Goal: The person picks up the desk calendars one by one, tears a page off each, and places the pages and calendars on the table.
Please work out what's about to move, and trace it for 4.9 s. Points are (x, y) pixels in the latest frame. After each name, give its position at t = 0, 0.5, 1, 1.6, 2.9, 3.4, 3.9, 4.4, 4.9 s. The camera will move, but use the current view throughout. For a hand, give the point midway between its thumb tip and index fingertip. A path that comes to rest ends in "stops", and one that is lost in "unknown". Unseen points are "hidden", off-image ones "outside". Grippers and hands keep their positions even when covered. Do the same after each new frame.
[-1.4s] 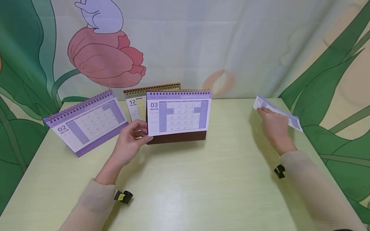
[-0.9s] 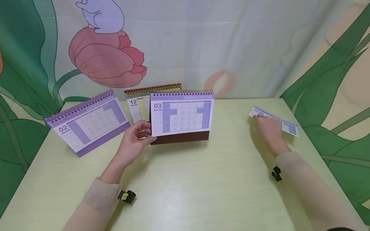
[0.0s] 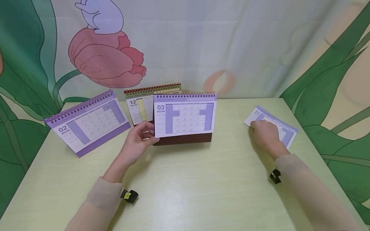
desk calendar with brown base: (184, 119) (193, 116) (204, 110) (216, 109) stops
left hand: (157, 133) (165, 129) (174, 124) (186, 121) (185, 118) (180, 121) (164, 130) (141, 124) (136, 119)
right hand: (242, 127) (234, 131) (224, 142) (218, 151) (217, 156) (214, 155) (213, 155) stops

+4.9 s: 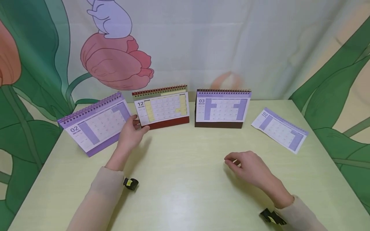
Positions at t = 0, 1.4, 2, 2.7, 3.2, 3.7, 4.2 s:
yellow desk calendar with red base: (162, 108) (165, 106) (167, 104) (165, 106) (167, 112) (174, 120) (175, 125)
left hand: (143, 120) (148, 123) (150, 120) (147, 123) (146, 128) (152, 134) (152, 138)
right hand: (217, 157) (215, 158) (214, 158) (208, 152) (195, 146) (189, 141) (185, 140)

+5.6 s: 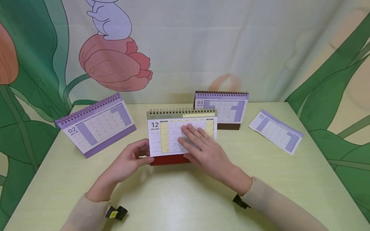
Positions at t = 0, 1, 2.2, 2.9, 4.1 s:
yellow desk calendar with red base: (182, 137) (189, 134) (193, 136) stops
left hand: (156, 149) (164, 147) unknown
right hand: (178, 143) (188, 141) (196, 135) (198, 132) (193, 141)

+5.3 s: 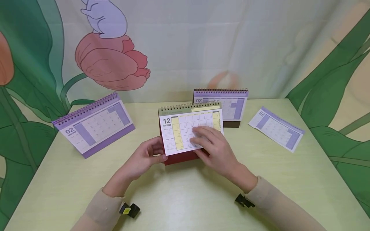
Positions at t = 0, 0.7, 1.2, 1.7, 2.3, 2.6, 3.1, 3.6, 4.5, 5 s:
yellow desk calendar with red base: (191, 133) (189, 133) (182, 130) (171, 124) (159, 117) (161, 113) stops
left hand: (168, 147) (165, 146) (160, 144) (149, 138) (140, 133) (142, 129) (142, 126) (141, 125) (131, 134) (118, 146)
right hand: (188, 142) (185, 141) (190, 136) (195, 134) (199, 133) (197, 135) (196, 139) (196, 141) (197, 142) (197, 144)

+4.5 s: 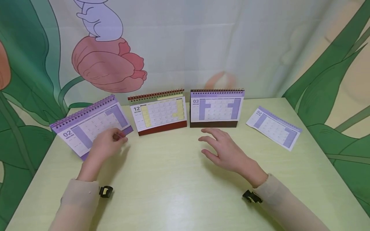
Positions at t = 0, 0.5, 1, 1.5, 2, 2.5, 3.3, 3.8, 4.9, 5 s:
desk calendar with purple base: (94, 127) (94, 127) (94, 127) (94, 127) (94, 127) (92, 123) (95, 121) (90, 124) (111, 137) (116, 137)
left hand: (129, 136) (116, 148) (100, 157) (90, 154) (91, 150) (90, 143) (88, 140) (82, 145) (94, 153) (98, 153)
right hand: (195, 142) (195, 144) (195, 145) (195, 147) (195, 148) (195, 149) (195, 150) (195, 151) (191, 151) (190, 149)

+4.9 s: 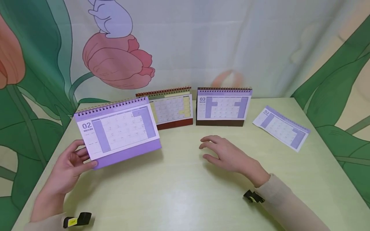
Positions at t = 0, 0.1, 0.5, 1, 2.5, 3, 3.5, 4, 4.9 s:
desk calendar with purple base: (119, 133) (124, 132) (142, 132) (165, 134) (189, 129) (189, 128) (189, 128) (190, 129) (194, 128)
left hand: (103, 148) (107, 148) (122, 146) (141, 148) (160, 144) (161, 142) (160, 143) (161, 143) (165, 142)
right hand: (196, 148) (196, 147) (196, 139) (189, 139) (181, 133) (182, 133) (182, 133) (183, 138) (189, 136)

